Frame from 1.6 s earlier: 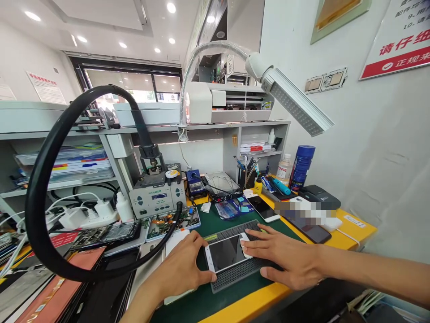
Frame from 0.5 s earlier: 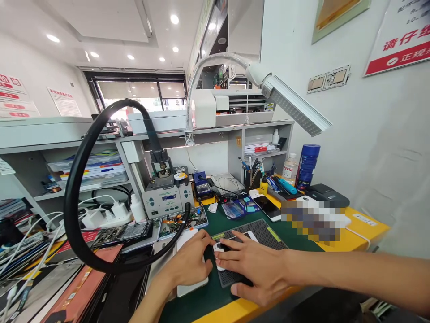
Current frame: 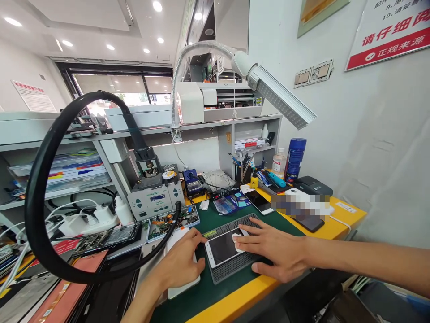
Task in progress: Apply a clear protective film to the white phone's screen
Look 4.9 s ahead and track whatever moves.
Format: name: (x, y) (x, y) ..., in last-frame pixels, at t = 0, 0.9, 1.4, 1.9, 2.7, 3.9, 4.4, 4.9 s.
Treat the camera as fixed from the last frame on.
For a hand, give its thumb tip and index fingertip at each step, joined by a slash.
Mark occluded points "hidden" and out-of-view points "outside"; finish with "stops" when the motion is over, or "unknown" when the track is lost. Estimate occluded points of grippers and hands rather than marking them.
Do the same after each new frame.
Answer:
small white cleaning wipe: (237, 242) (249, 241) (224, 253) (208, 256) (227, 233) (253, 242) (230, 252) (210, 263)
left hand: (200, 261)/(209, 247) (206, 266)/(208, 250) (204, 264)/(207, 249) (193, 258)/(206, 250) (196, 248)/(207, 246) (196, 248)/(207, 245) (195, 249)/(207, 247) (196, 246)/(206, 245)
right hand: (258, 273)/(234, 248) (273, 263)/(244, 247) (249, 282)/(221, 263) (227, 288)/(203, 263) (241, 252)/(222, 234) (275, 268)/(247, 246) (251, 283)/(225, 261) (218, 277)/(211, 275)

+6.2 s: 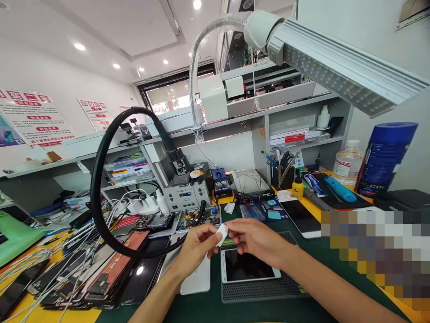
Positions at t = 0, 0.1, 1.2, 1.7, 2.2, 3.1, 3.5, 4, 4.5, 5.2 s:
small white cleaning wipe: (222, 233) (218, 234) (254, 243) (283, 201) (283, 206) (284, 200) (283, 201) stops
clear screen protector with thin dark edge: hidden hidden hidden hidden hidden hidden hidden (254, 185) (253, 184) (242, 189)
left hand: (223, 234)/(221, 242) (219, 231)/(214, 240) (249, 237)/(235, 240) (235, 224)/(226, 231) (227, 224)/(222, 232) (229, 228)/(222, 238) (220, 219)/(217, 227) (220, 219)/(217, 227) (222, 219)/(219, 228) (192, 200)/(200, 202)
right hand: (226, 224)/(226, 230) (229, 219)/(229, 224) (238, 234)/(235, 229) (272, 193)/(272, 195) (279, 197)/(280, 194) (284, 191)/(286, 187) (270, 192)/(272, 190) (267, 185)/(271, 185) (271, 175)/(271, 174) (260, 183)/(263, 182)

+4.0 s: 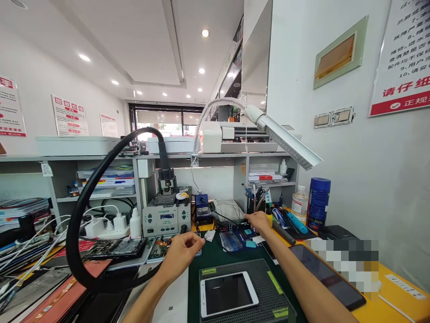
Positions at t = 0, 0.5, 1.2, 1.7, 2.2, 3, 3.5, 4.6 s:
clear screen protector with thin dark edge: (232, 213) (232, 211) (229, 210) (218, 227) (215, 230) stops
left hand: (207, 238)/(201, 249) (209, 238)/(202, 250) (185, 216)/(188, 221) (191, 221)/(199, 241) (195, 222)/(202, 243) (198, 223)/(207, 244) stops
right hand: (244, 213)/(246, 214) (247, 204)/(247, 204) (244, 205)/(245, 206) (232, 221)/(234, 225) (228, 222)/(229, 221) (226, 225)/(223, 225) stops

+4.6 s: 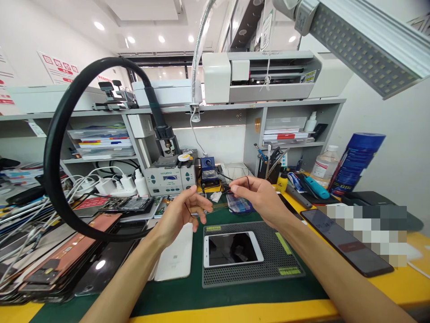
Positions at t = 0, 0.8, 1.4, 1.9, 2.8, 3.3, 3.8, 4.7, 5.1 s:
clear screen protector with thin dark edge: (217, 194) (215, 194) (214, 193) (213, 193) (208, 192) (205, 192) (206, 193) (217, 198) (216, 201)
left hand: (200, 186)/(212, 207) (196, 184)/(209, 205) (189, 183)/(202, 202) (188, 182)/(202, 200) (188, 182)/(201, 199) (188, 181)/(201, 201) (191, 183)/(203, 203) (203, 188)/(213, 211) (203, 190)/(212, 213)
right hand: (230, 187)/(229, 187) (244, 182)/(240, 168) (238, 182)/(236, 184) (236, 179)/(236, 182) (208, 240)/(216, 253) unknown

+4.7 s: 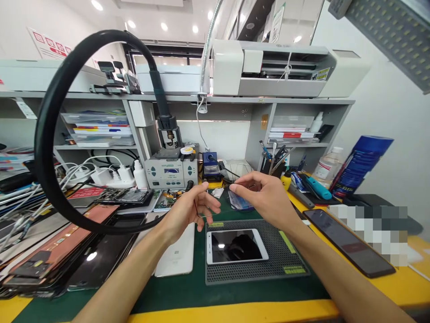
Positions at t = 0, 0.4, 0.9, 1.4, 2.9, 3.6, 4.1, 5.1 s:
clear screen protector with thin dark edge: (225, 194) (224, 196) (224, 196) (225, 195) (228, 197) (225, 196) (221, 188) (219, 186)
left hand: (210, 182)/(219, 207) (210, 184)/(218, 209) (208, 184)/(217, 208) (204, 182)/(216, 205) (207, 184)/(217, 210) (203, 183)/(216, 207) (198, 178)/(213, 201) (197, 177)/(210, 197)
right hand: (231, 186)/(233, 187) (238, 186)/(235, 191) (244, 173)/(245, 181) (243, 195)/(236, 185) (239, 180)/(242, 197) (248, 169)/(241, 188) (227, 195)/(238, 188) (240, 178)/(238, 190)

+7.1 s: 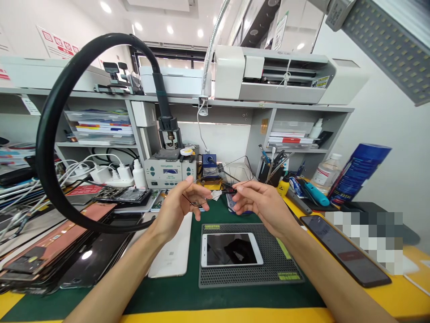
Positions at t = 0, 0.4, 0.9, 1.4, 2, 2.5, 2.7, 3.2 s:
right hand: (235, 187)/(233, 190) (234, 188)/(232, 191) (236, 186)/(233, 191) (234, 188)/(233, 190) (235, 186)/(233, 191) (258, 181)/(258, 179) (253, 178)/(250, 183) (234, 184)/(238, 194)

